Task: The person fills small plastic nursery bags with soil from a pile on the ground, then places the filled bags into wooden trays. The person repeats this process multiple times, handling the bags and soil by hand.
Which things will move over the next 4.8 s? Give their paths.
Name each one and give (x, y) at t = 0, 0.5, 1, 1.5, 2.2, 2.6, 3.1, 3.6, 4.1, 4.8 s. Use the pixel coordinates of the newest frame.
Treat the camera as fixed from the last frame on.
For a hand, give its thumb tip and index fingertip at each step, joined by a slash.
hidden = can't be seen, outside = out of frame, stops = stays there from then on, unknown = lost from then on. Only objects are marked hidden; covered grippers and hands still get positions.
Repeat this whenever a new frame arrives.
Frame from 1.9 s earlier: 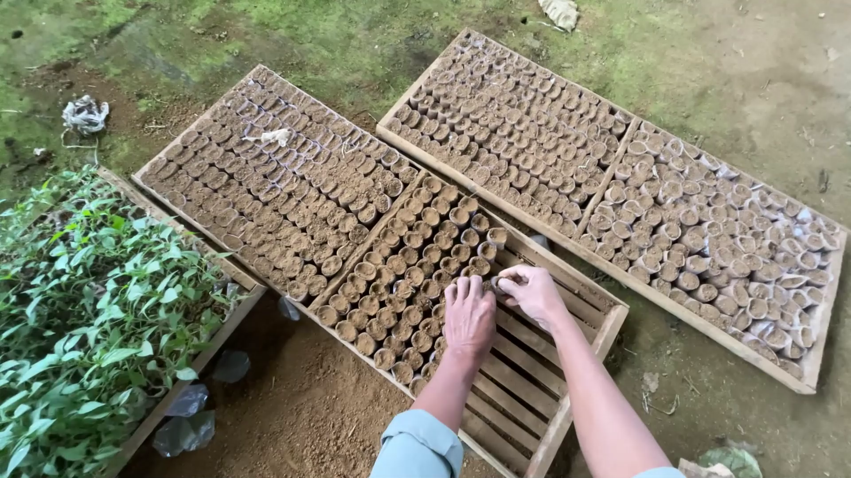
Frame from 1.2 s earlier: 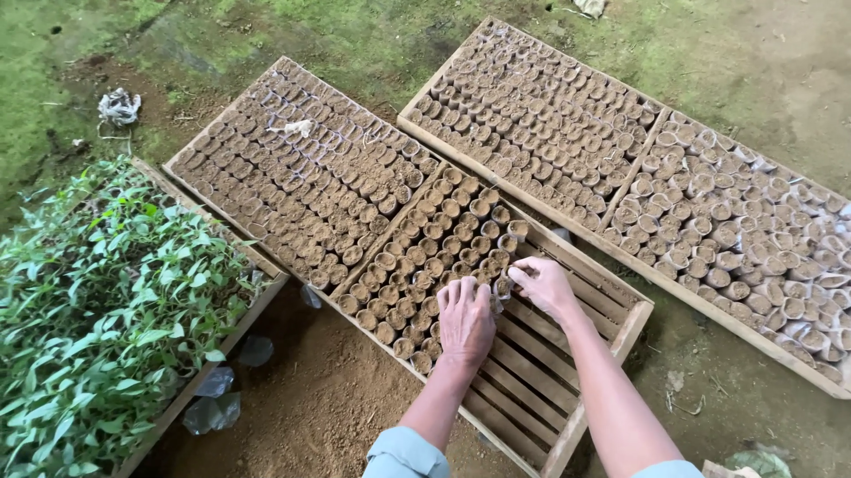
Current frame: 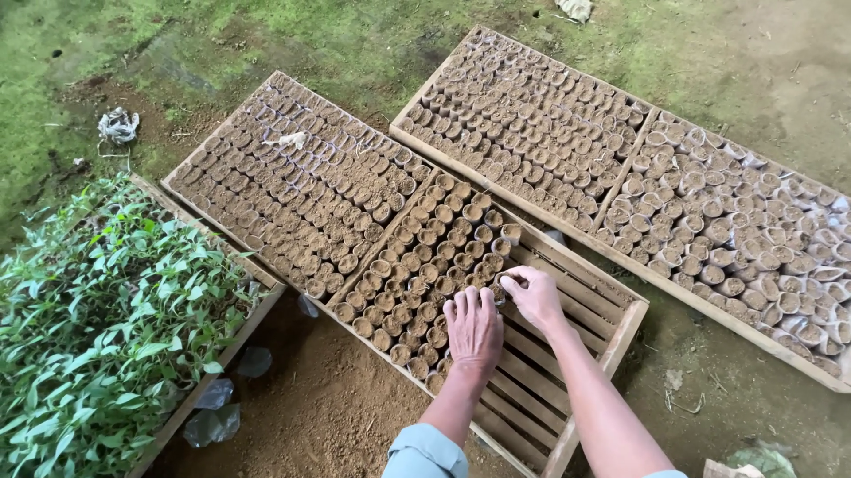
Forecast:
soil-filled plastic nursery bag: (500, 288) (499, 288) (516, 302) stops
small clear plastic nursery bag: (307, 307) (307, 307) (307, 307) (307, 307) (281, 356) (271, 440) (267, 462) (275, 464) (260, 460) outside
left hand: (494, 314)/(487, 300) (493, 313)/(485, 291) (484, 326)/(474, 313) (308, 441)/(323, 451) outside outside/(243, 476) outside outside outside outside
right hand: (505, 280)/(505, 277) (499, 281)/(501, 279) (518, 278)/(518, 276) (326, 383)/(322, 383) (274, 358)/(283, 368) (263, 454)/(260, 461) (264, 473)/(255, 476) (256, 469)/outside outside outside/(286, 466)

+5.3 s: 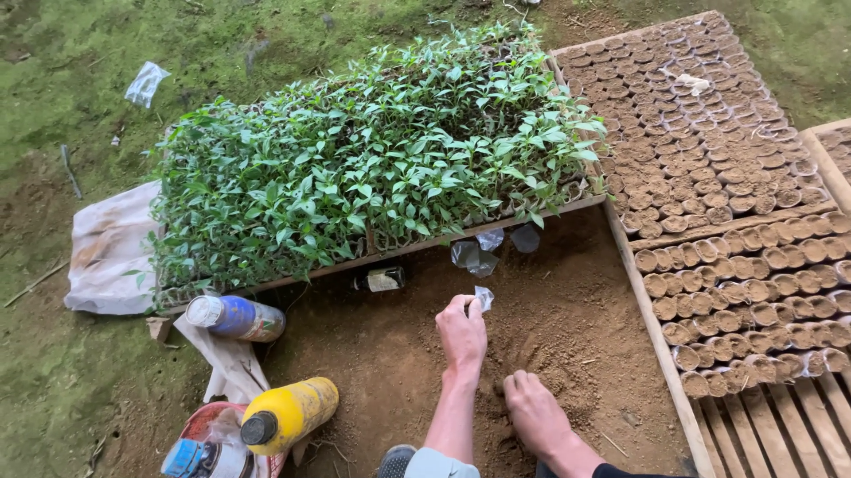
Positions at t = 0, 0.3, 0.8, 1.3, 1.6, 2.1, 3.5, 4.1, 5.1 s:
small clear plastic nursery bag: (483, 297) (487, 299) (498, 307) (498, 317) stops
left hand: (475, 303)/(481, 301) (486, 304)/(490, 307) (496, 310)/(500, 314) (481, 310)/(486, 316) (479, 313)/(495, 315) (486, 307)/(492, 312) (479, 304)/(488, 307) stops
right hand: (518, 394)/(511, 382) (508, 333)/(508, 324) (507, 311)/(510, 313) (501, 316)/(503, 320) (501, 320)/(503, 323) (505, 327)/(511, 329) (506, 313)/(511, 315) (502, 328)/(503, 326) (497, 320)/(495, 320)

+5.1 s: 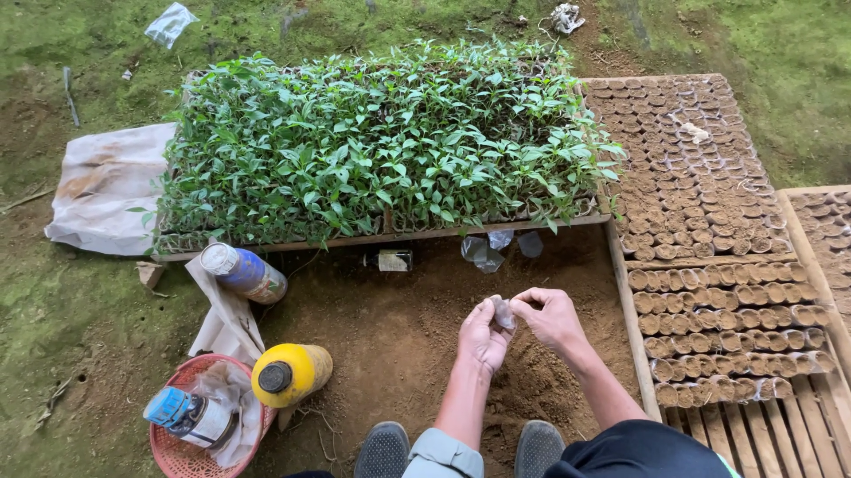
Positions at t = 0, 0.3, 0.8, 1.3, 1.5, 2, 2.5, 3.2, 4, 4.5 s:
small clear plastic nursery bag: (504, 313) (502, 313) (502, 307) (493, 307) (490, 309) (492, 305) (488, 306) (482, 321) (462, 307) (472, 301)
left hand: (486, 299)/(492, 298) (486, 298)/(491, 296) (493, 316)/(484, 311) (493, 315)/(495, 316) (491, 315)/(489, 318) (495, 312)/(496, 314) (491, 310)/(493, 311) (466, 307)/(477, 306) (448, 300)/(455, 290) (451, 296)/(460, 285)
right hand: (510, 309)/(508, 309) (509, 321)/(508, 319) (512, 312)/(508, 312) (504, 314)/(502, 312) (505, 311)/(504, 311) (514, 310)/(503, 295) (514, 316)/(497, 305) (493, 317)/(491, 312) (494, 363)/(492, 364) (490, 293)/(485, 284)

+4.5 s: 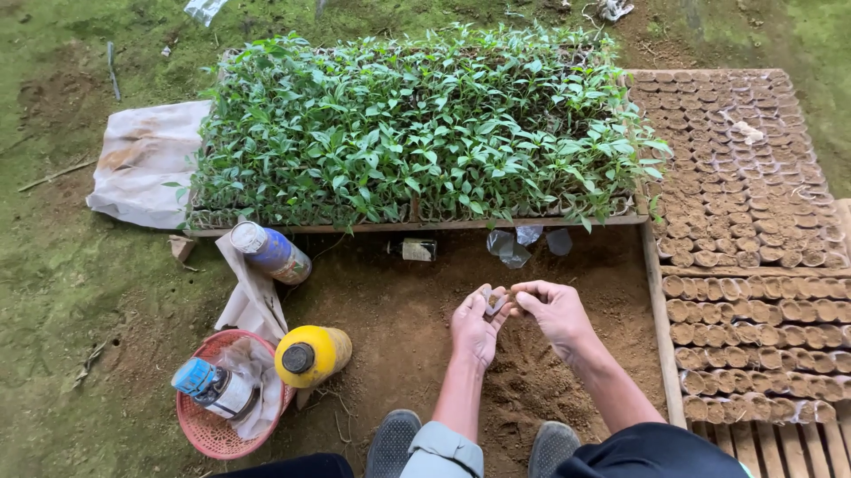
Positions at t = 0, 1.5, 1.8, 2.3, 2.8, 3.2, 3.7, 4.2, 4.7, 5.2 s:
small clear plastic nursery bag: (496, 301) (489, 300) (479, 301) (475, 295) (482, 288) (488, 286) (492, 288) (490, 297) (489, 295) (526, 291)
left hand: (475, 295)/(484, 284) (475, 293)/(483, 284) (466, 294)/(475, 285) (459, 288)/(470, 279) (464, 288)/(472, 272) (468, 286)/(473, 269) (477, 288)/(481, 270) (474, 294)/(483, 282) (476, 291)/(482, 277) (510, 286)/(514, 267)
right hand: (516, 296)/(511, 286) (503, 308)/(496, 299) (498, 316)/(499, 290) (497, 373)/(502, 339) (525, 340)/(520, 341) (502, 276)/(499, 268) (509, 280)/(496, 266) (533, 370)/(557, 334) (514, 364)/(517, 337) (547, 288)/(552, 301)

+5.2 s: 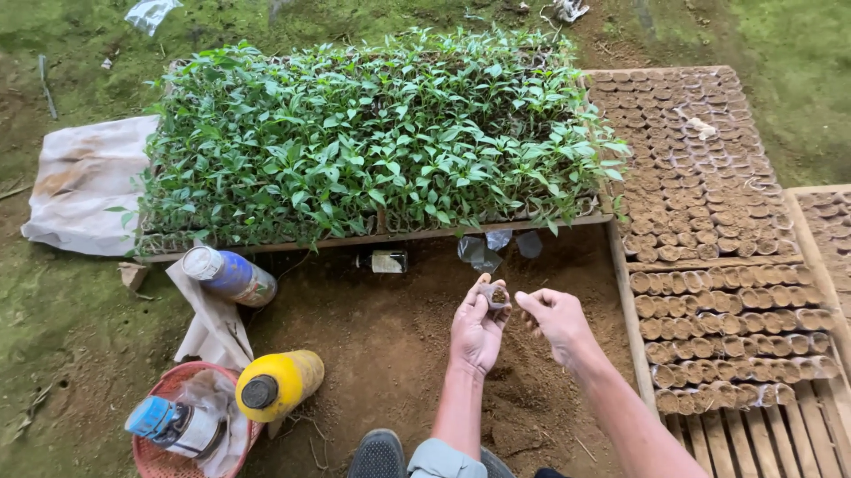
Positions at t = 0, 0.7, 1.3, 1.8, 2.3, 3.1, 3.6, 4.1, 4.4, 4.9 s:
small clear plastic nursery bag: (496, 297) (501, 296) (502, 301) (500, 299) (514, 303) (521, 308) (597, 344) (820, 413) (808, 374) (807, 381)
left hand: (480, 294)/(483, 274) (482, 293)/(488, 274) (481, 296)/(492, 282) (479, 295)/(493, 283) (489, 294)/(501, 283) (501, 298)/(513, 284) (584, 327)/(590, 318) (709, 396)/(711, 381) (717, 385)/(714, 375) (698, 380)/(690, 369)
right hand: (517, 294)/(522, 306) (519, 294)/(510, 284) (540, 300)/(528, 287) (530, 404)/(525, 397) (531, 305)/(526, 293) (531, 301)/(541, 291) (598, 338)/(597, 331) (823, 421)/(823, 408) (804, 373)/(797, 366) (843, 390)/(843, 380)

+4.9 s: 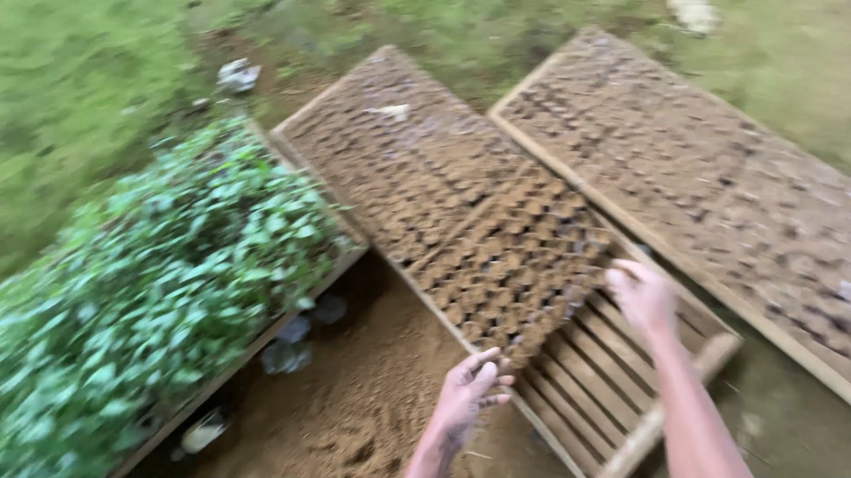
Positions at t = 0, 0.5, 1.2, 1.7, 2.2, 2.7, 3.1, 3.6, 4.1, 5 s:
empty clear plastic nursery bag: (328, 309) (328, 309) (315, 344) (331, 388) (338, 393) (342, 385) (346, 384) (352, 382) (350, 390) (274, 452)
left hand: (494, 368)/(497, 351) (297, 408)/(306, 406) (289, 404)/(290, 393) (313, 399)/(315, 390) (319, 396)/(326, 393) (339, 415)/(332, 390) (342, 409)/(340, 394) (351, 404)/(346, 398) (341, 399)/(341, 401) (270, 469)/(272, 462)
right hand: (615, 277)/(616, 263) (356, 355)/(353, 347) (311, 346)/(309, 349) (342, 390)/(328, 380) (342, 390)/(338, 394) (347, 402)/(343, 398) (354, 399)/(347, 395) (358, 394)/(352, 394) (349, 392)/(350, 398) outside/(304, 442)

